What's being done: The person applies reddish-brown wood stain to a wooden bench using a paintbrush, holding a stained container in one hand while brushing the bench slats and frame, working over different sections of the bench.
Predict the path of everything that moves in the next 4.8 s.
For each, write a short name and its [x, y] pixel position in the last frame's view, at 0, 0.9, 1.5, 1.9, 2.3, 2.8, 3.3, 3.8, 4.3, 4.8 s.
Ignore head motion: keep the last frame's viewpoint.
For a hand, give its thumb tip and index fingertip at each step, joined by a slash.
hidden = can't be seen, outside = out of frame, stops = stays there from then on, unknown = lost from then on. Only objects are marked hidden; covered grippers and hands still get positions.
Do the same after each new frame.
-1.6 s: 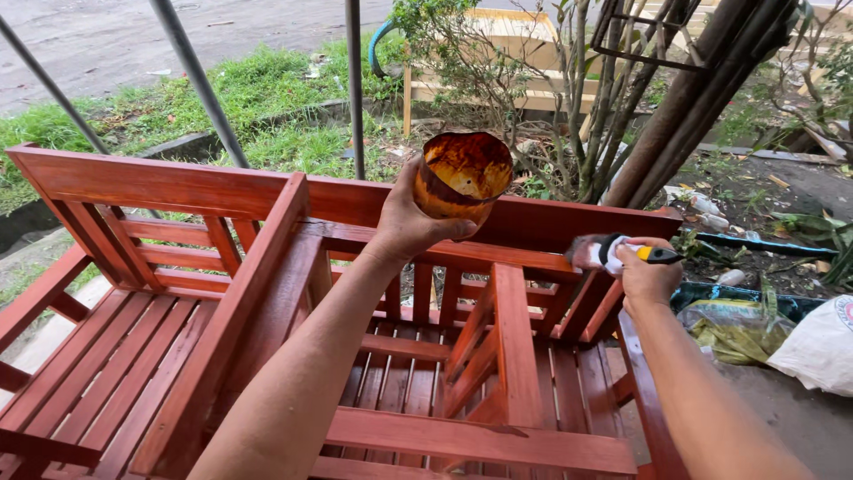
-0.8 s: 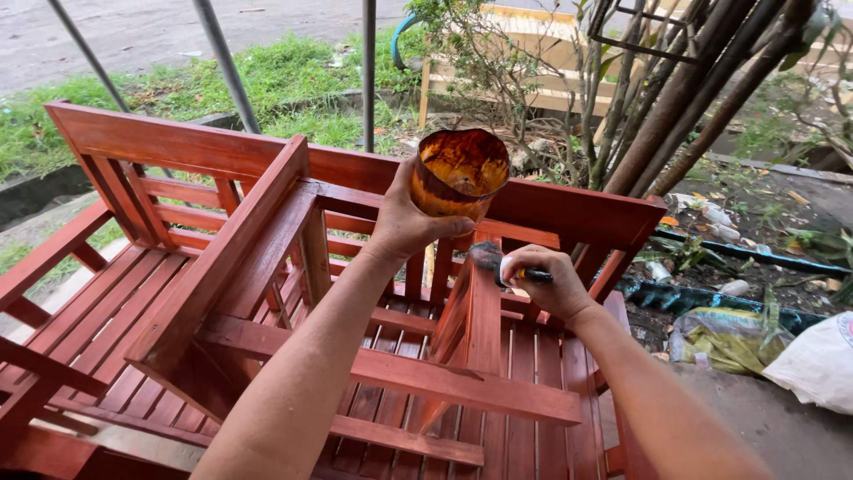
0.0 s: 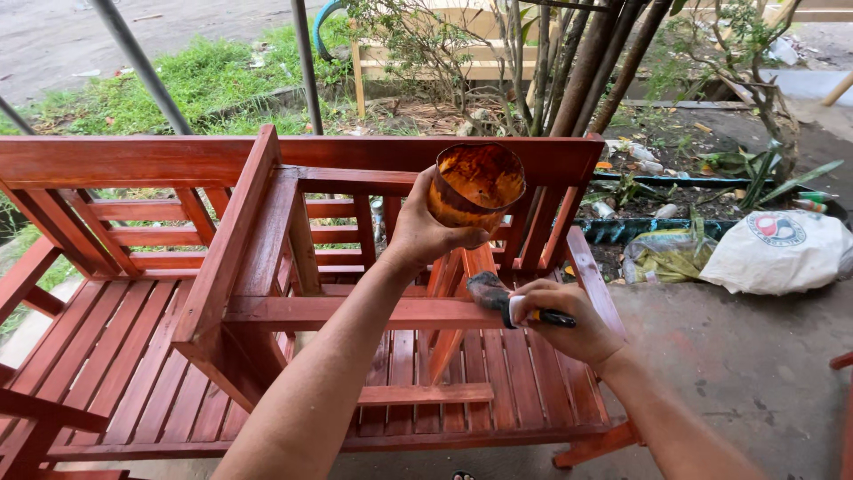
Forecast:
amber-stained plastic container: [476, 188] [441, 145] [411, 131] [395, 137] [384, 155] [352, 148] [271, 156] [275, 158] [296, 165] [357, 168]
paintbrush with black and yellow handle: [516, 307] [502, 221] [497, 166] [495, 201] [511, 259] [509, 269] [322, 287] [342, 286] [342, 296] [440, 298]
left hand: [486, 234]/[454, 166] [454, 186]/[417, 130] [431, 169]/[386, 121] [412, 179]/[370, 125] [396, 201]/[361, 136] [360, 200]/[331, 128] [288, 207]/[254, 139] [290, 212]/[255, 143] [308, 217]/[272, 144] [372, 218]/[333, 145]
right hand: [521, 323]/[522, 317] [505, 234]/[504, 228] [496, 171]/[496, 165] [495, 208]/[493, 201] [513, 271]/[511, 263] [509, 262]/[519, 254] [326, 278]/[337, 271] [342, 274]/[353, 269] [347, 285]/[353, 282] [445, 289]/[453, 286]

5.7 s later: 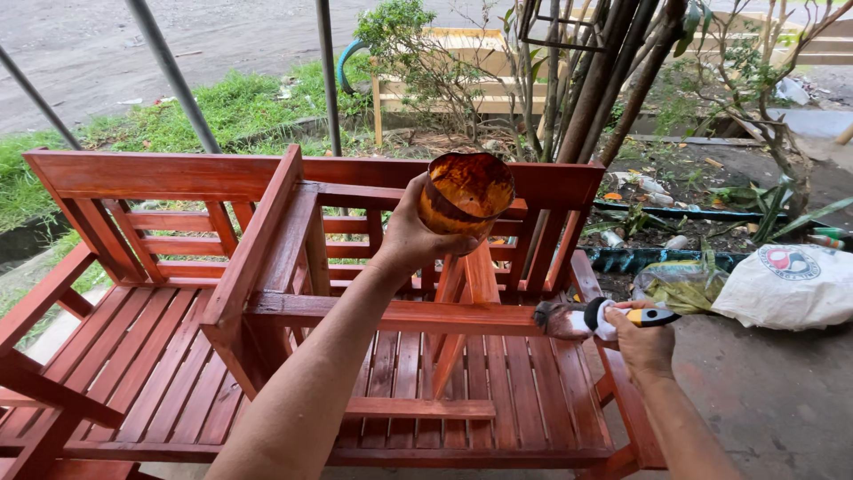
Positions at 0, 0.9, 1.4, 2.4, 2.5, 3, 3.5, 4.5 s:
amber-stained plastic container: [467, 195] [430, 198] [320, 189] [268, 193] [266, 189] [262, 157] [235, 123] [223, 135]
paintbrush with black and yellow handle: [602, 319] [574, 287] [421, 292] [326, 309] [339, 305] [330, 254] [337, 164] [301, 186]
left hand: [476, 240]/[442, 174] [440, 247]/[408, 175] [326, 241]/[299, 167] [269, 241]/[253, 172] [268, 238]/[251, 168] [269, 204]/[247, 144] [253, 162]/[217, 115] [240, 176]/[204, 128]
right hand: [608, 310]/[616, 308] [564, 281]/[571, 276] [410, 281]/[416, 281] [330, 297]/[336, 296] [345, 294]/[350, 292] [334, 244]/[339, 235] [333, 160]/[336, 154] [300, 192]/[301, 185]

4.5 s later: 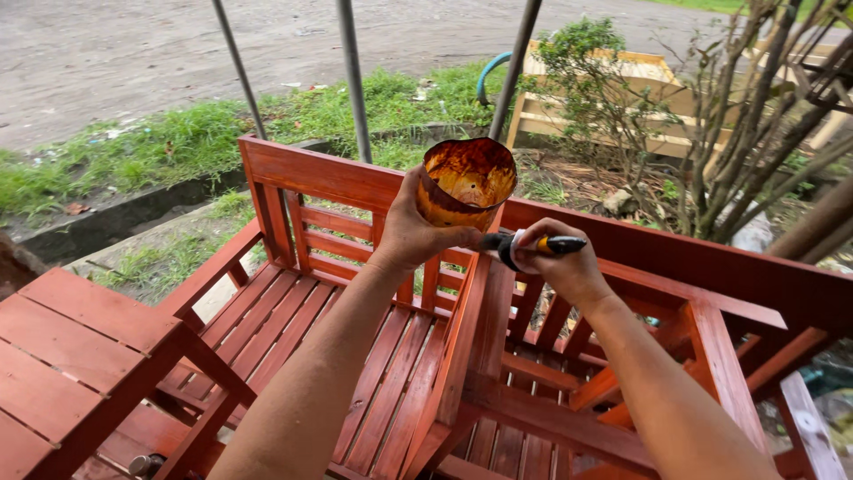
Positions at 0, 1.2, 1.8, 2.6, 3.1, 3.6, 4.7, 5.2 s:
amber-stained plastic container: [467, 183] [480, 242] [474, 244] [459, 212] [457, 175] [445, 174] [435, 207] [470, 238]
paintbrush with black and yellow handle: [520, 247] [514, 428] [546, 377] [541, 293] [552, 211] [551, 167] [512, 270] [507, 410]
left hand: [476, 234]/[444, 170] [488, 304]/[452, 213] [484, 308]/[446, 214] [467, 268]/[432, 193] [469, 224]/[432, 157] [458, 216]/[418, 160] [450, 255]/[413, 189] [483, 296]/[443, 215]
right hand: [516, 252]/[522, 247] [511, 446]/[519, 437] [566, 366]/[570, 358] [558, 279]/[556, 272] [558, 197]/[563, 192] [551, 157]/[559, 150] [510, 275]/[512, 262] [496, 421]/[498, 411]

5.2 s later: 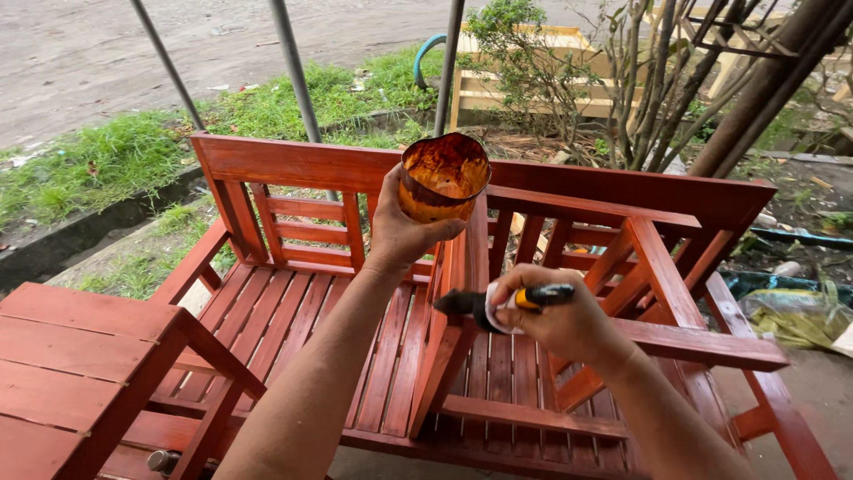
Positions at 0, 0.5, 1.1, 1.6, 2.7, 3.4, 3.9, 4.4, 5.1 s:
amber-stained plastic container: [444, 177] [465, 164] [549, 160] [652, 176] [737, 197] [713, 190] [713, 183] [714, 185] [710, 189]
paintbrush with black and yellow handle: [498, 303] [564, 285] [555, 307] [697, 336] [829, 346] [751, 341] [732, 338] [731, 335] [756, 345]
left hand: [463, 223]/[417, 162] [484, 213]/[439, 151] [561, 211]/[519, 147] [667, 228]/[619, 155] [752, 252]/[696, 174] [726, 242]/[678, 166] [723, 237]/[675, 160] [724, 238]/[679, 161] [718, 243]/[675, 165]
right hand: [491, 313]/[491, 305] [571, 275]/[579, 270] [564, 298]/[570, 294] [709, 330]/[720, 324] [844, 339]/outside [761, 336]/[772, 334] [738, 328]/[753, 325] [736, 324]/[753, 320] [764, 338]/[779, 336]

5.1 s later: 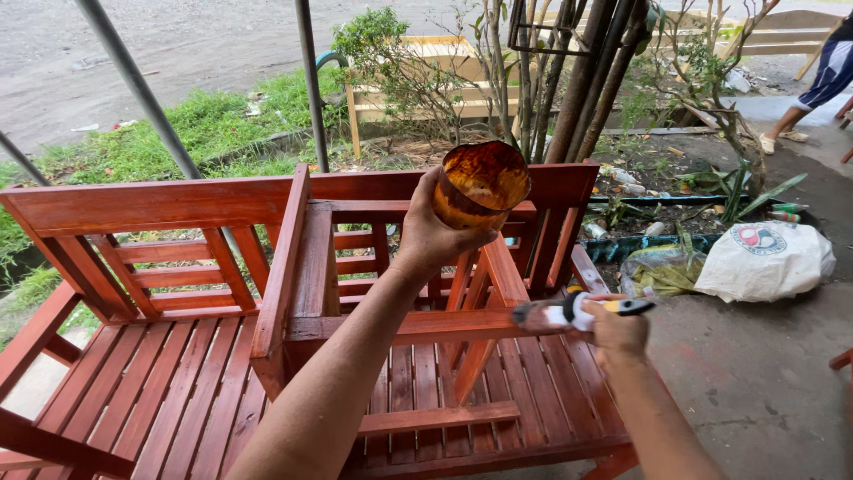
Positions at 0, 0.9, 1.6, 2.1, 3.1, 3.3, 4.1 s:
amber-stained plastic container: [481, 185] [466, 183] [376, 177] [368, 184] [500, 178] [517, 179] [517, 176]
paintbrush with black and yellow handle: [580, 311] [524, 309] [401, 306] [369, 315] [609, 304] [628, 306] [551, 323]
left hand: [494, 233]/[453, 167] [477, 233]/[432, 164] [392, 228]/[344, 159] [383, 234]/[338, 164] [517, 228]/[468, 160] [535, 230]/[486, 161] [533, 224]/[485, 159]
right hand: [584, 304]/[595, 299] [529, 299]/[538, 295] [407, 295]/[416, 292] [375, 302]/[382, 299] [614, 296]/[622, 292] [634, 296]/[641, 293] [555, 337]/[553, 334]

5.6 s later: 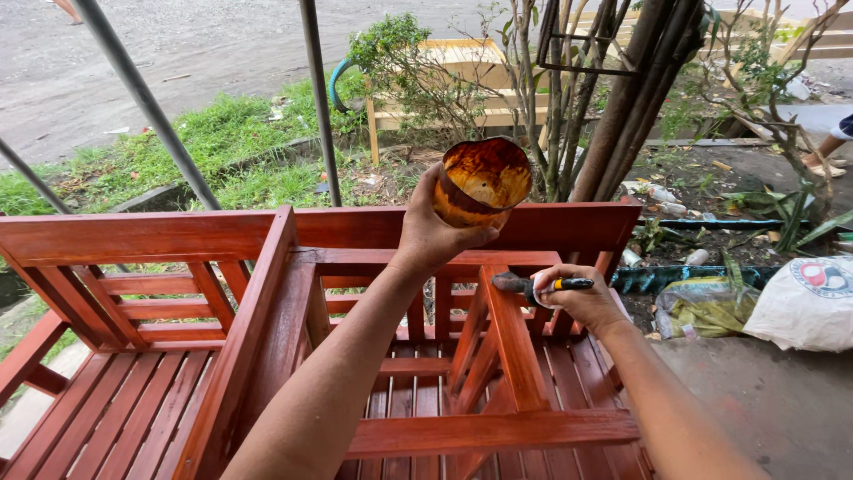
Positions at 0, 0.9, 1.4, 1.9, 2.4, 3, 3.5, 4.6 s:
amber-stained plastic container: [482, 181] [549, 240] [526, 215] [483, 181] [395, 151] [314, 154] [370, 152] [477, 166]
paintbrush with black and yellow handle: [538, 287] [588, 386] [609, 351] [539, 300] [493, 228] [341, 242] [424, 243] [599, 250]
left hand: [495, 231]/[454, 165] [572, 298]/[516, 214] [542, 271]/[490, 193] [495, 232]/[453, 162] [405, 199]/[363, 133] [332, 199]/[285, 140] [388, 199]/[341, 134] [494, 213]/[446, 149]
right hand: [541, 297]/[540, 290] [594, 405]/[596, 396] [618, 365]/[618, 352] [551, 306]/[544, 293] [492, 225]/[498, 217] [342, 232]/[352, 226] [426, 235]/[433, 230] [598, 240]/[608, 235]

